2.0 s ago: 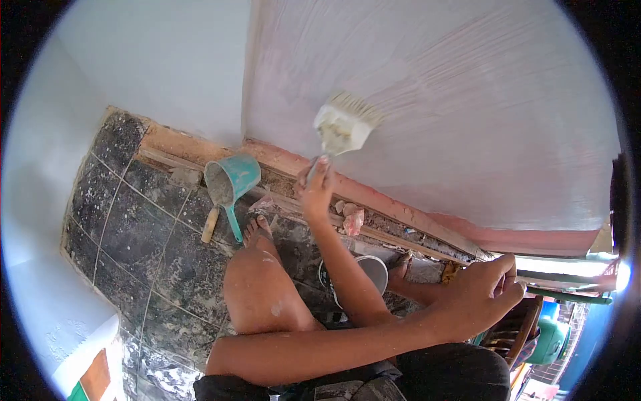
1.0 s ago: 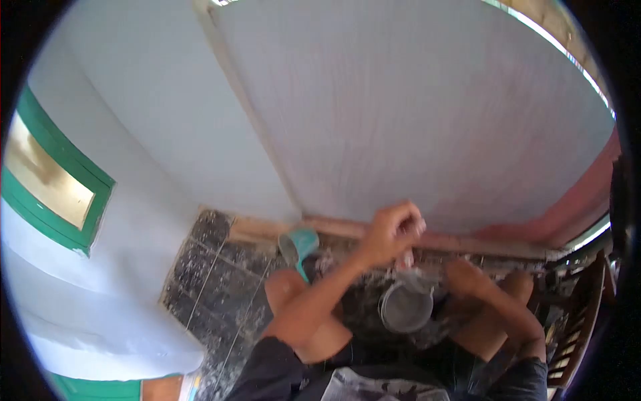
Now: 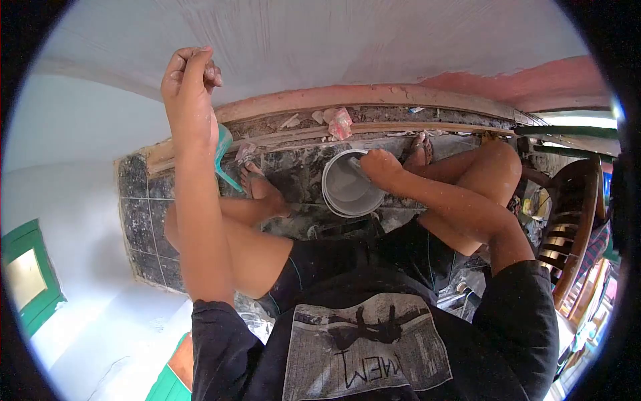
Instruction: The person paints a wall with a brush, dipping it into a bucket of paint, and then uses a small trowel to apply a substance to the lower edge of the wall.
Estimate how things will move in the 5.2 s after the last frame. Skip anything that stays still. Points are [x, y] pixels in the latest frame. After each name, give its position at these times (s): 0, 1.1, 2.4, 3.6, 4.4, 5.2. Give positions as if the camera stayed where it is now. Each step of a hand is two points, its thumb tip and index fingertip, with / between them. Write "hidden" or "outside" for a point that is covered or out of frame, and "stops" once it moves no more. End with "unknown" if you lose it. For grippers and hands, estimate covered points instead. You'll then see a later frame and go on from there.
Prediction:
wide white paint brush: [356, 166] [357, 171] [364, 177] [356, 183] [361, 177] [377, 177]
left hand: [208, 51]/[205, 56] [192, 54]/[193, 56] [199, 51]/[199, 55] [209, 49]/[206, 54] stops
right hand: [372, 170]/[372, 167] [373, 174]/[373, 171] [376, 169]/[381, 161] [373, 184]/[381, 179] [382, 175]/[383, 173] [409, 175]/[409, 167]

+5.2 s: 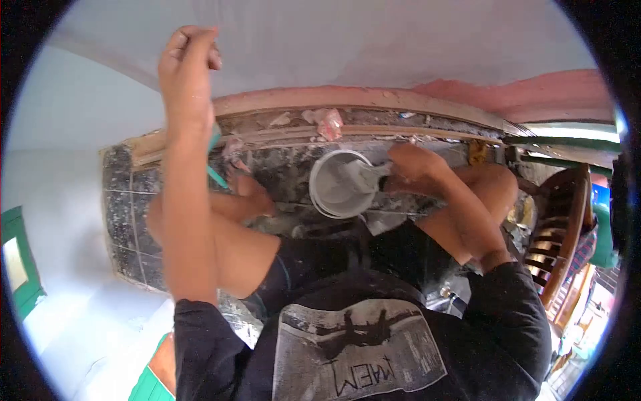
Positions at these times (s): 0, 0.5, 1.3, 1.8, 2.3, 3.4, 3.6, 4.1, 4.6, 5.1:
wide white paint brush: [369, 176] [370, 176] [361, 180] [367, 180] [372, 180] [377, 179] [373, 183] [390, 194] [223, 128] [208, 114]
left hand: [213, 31]/[213, 35] [369, 391]/[397, 372] outside/[421, 383] [383, 229]/[392, 211] [360, 202]/[369, 172] [303, 115]/[303, 102] [252, 63]/[257, 58] [345, 196]/[347, 175] [294, 277]/[311, 240] [278, 209]/[278, 187]
right hand: [400, 176]/[401, 168] [398, 184]/[396, 168] [388, 187]/[392, 168] [398, 191]/[388, 181] [406, 198]/[404, 187] [406, 195]/[405, 184] [402, 196]/[400, 191] [405, 207]/[407, 197] [231, 144]/[232, 149] [210, 122]/[208, 132]

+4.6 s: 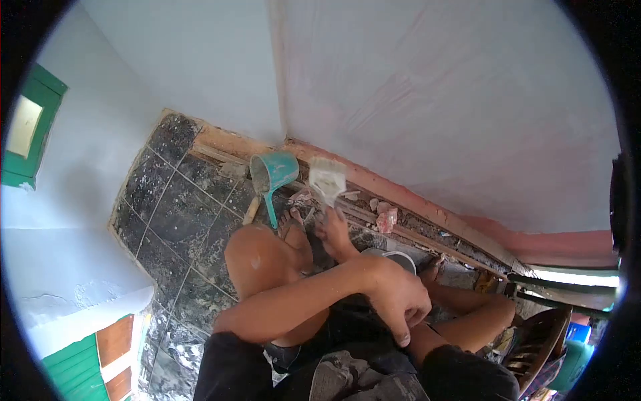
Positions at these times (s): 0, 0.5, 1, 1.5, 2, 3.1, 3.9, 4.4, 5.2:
wide white paint brush: [327, 186] [308, 159] [306, 143] [308, 149] [307, 131] [323, 132] [328, 173] [334, 120] [287, 98]
left hand: [399, 343]/[404, 321] [398, 294]/[396, 276] [415, 268]/[406, 254] [411, 280]/[409, 263] [416, 278]/[415, 261] [420, 272]/[419, 258] [420, 275]/[420, 257] [421, 284]/[424, 267] [428, 275]/[429, 265]
right hand: [328, 205]/[325, 208] [305, 167]/[300, 174] [302, 153]/[297, 156] [303, 160]/[297, 166] [307, 141]/[298, 144] [328, 144]/[317, 152] [326, 178]/[318, 185] [327, 146]/[314, 156] [292, 115]/[276, 124]

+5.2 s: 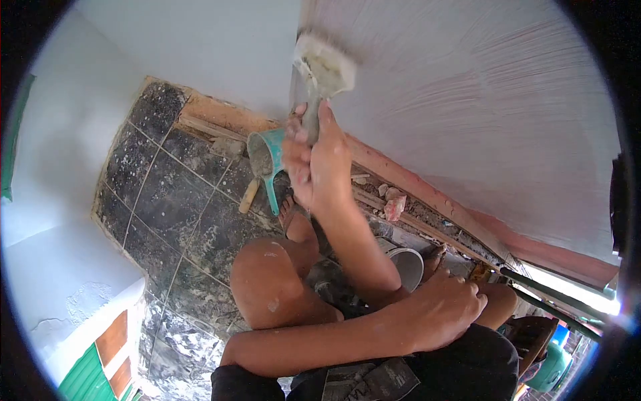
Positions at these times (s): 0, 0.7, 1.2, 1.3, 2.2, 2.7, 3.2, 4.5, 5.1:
wide white paint brush: [320, 78] [308, 111] [326, 81] [310, 104] hidden [333, 144] [341, 136] [485, 128] [410, 145]
left hand: [465, 317]/[466, 304] [466, 319]/[467, 309] [465, 316]/[467, 303] [463, 317]/[466, 304] outside outside/[483, 375] [483, 400]/[497, 371] outside [380, 336]/[372, 320]
right hand: [327, 104]/[302, 114] [311, 123]/[297, 132] [318, 107]/[307, 115] [304, 123]/[295, 131] [502, 18]/outside [326, 155]/[315, 162] [334, 143]/[325, 149] [477, 159]/[453, 156] [400, 164]/[384, 167]

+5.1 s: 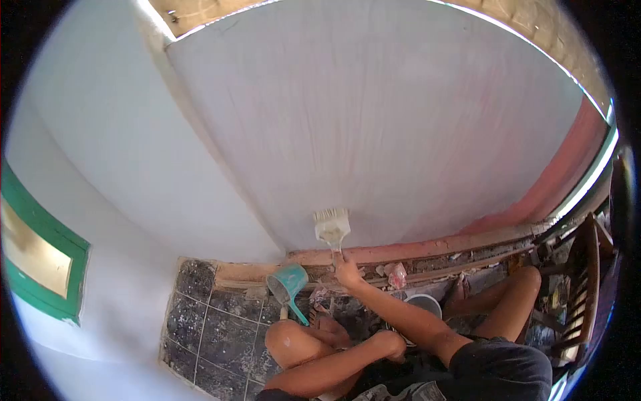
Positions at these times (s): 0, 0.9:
wide white paint brush: [334, 234] [360, 247]
left hand: [399, 360]/[390, 354] [408, 349]/[395, 340]
right hand: [333, 247]/[328, 254] [362, 254]/[356, 261]

